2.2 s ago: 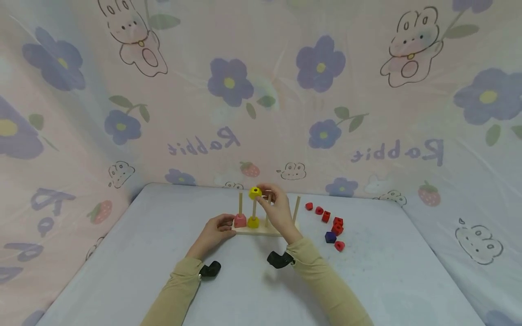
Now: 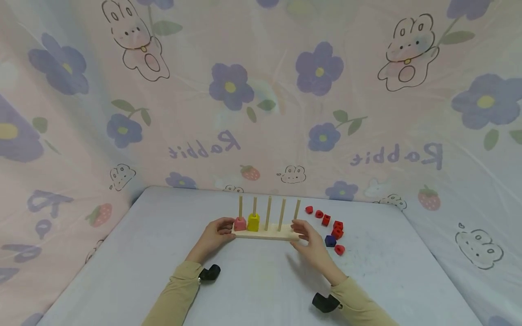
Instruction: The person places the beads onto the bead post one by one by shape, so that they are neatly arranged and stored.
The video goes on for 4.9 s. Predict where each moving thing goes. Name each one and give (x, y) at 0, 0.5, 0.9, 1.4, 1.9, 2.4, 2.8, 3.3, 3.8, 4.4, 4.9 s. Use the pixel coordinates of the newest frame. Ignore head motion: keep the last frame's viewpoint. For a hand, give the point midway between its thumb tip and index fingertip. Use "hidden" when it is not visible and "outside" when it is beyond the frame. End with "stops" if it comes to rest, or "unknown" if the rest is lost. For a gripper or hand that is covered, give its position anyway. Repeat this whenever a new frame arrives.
red hexagonal bead: (325, 220) (325, 220) (325, 220) (325, 220) (327, 220) (326, 222) (326, 219) (327, 201) (321, 188) (303, 184) (280, 186)
right hand: (294, 233) (319, 217) (326, 214) (330, 214) (330, 216) (328, 222) (330, 220) (331, 201) (324, 189) (306, 185) (283, 186)

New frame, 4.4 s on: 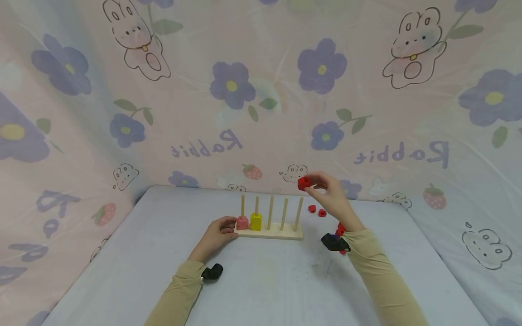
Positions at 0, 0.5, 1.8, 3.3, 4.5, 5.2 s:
red hexagonal bead: (304, 183) (281, 185) (258, 192) (256, 212) stops
right hand: (308, 184) (285, 185) (261, 192) (261, 210) (329, 226) (341, 239)

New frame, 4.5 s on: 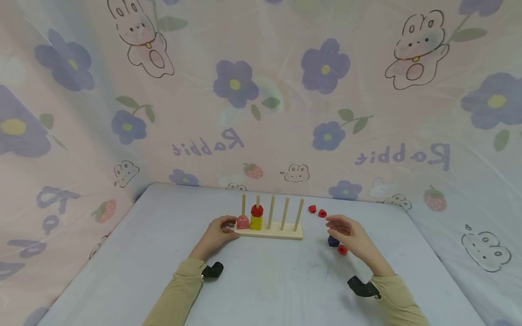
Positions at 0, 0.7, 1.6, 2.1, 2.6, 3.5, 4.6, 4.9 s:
purple cube bead: (333, 241) (333, 241) (327, 241) (328, 240) (325, 232) (308, 188) (275, 192) (273, 196)
right hand: (330, 226) (341, 239) (329, 240) (329, 240) (327, 231) (312, 189) (278, 194) (276, 197)

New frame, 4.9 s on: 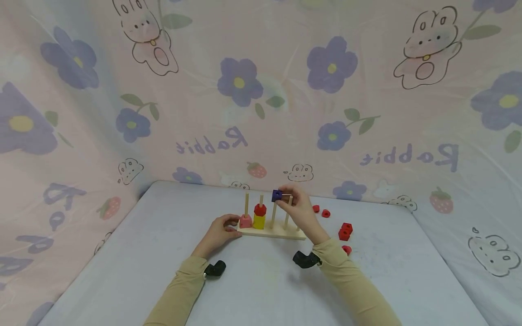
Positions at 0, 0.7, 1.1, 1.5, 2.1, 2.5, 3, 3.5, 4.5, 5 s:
purple cube bead: (277, 196) (273, 216) (272, 224) stops
right hand: (280, 197) (277, 218) (277, 225) (279, 222) (295, 227) (322, 225) (351, 226) (352, 230) (345, 234) (344, 235)

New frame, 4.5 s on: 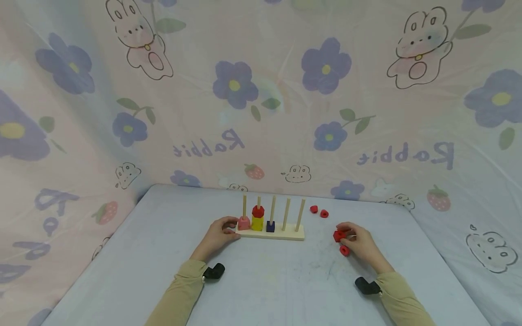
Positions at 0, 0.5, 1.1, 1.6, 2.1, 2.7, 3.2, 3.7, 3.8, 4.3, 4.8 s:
red cube bead: (338, 235) (338, 236) (328, 206) (306, 194) (283, 197) (276, 195) (274, 194) (274, 201) (274, 203) (272, 218) (271, 222)
right hand: (343, 234) (342, 235) (331, 206) (310, 194) (285, 197) (279, 195) (277, 194) (278, 200) (277, 203) (276, 217) (276, 221)

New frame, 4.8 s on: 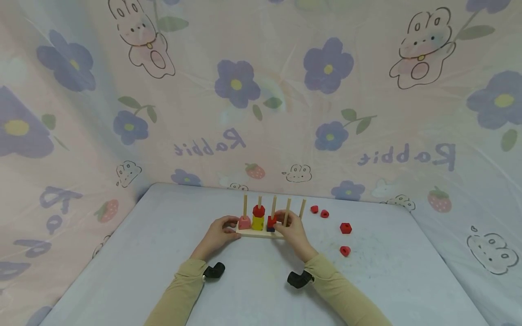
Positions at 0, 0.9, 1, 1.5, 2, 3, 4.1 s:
red hexagonal bead: (346, 228) (346, 228) (346, 228) (346, 228) (346, 228) (346, 229) (320, 194)
right hand: (277, 221) (309, 223) (317, 221) (347, 218) (350, 223) (347, 229) (322, 194)

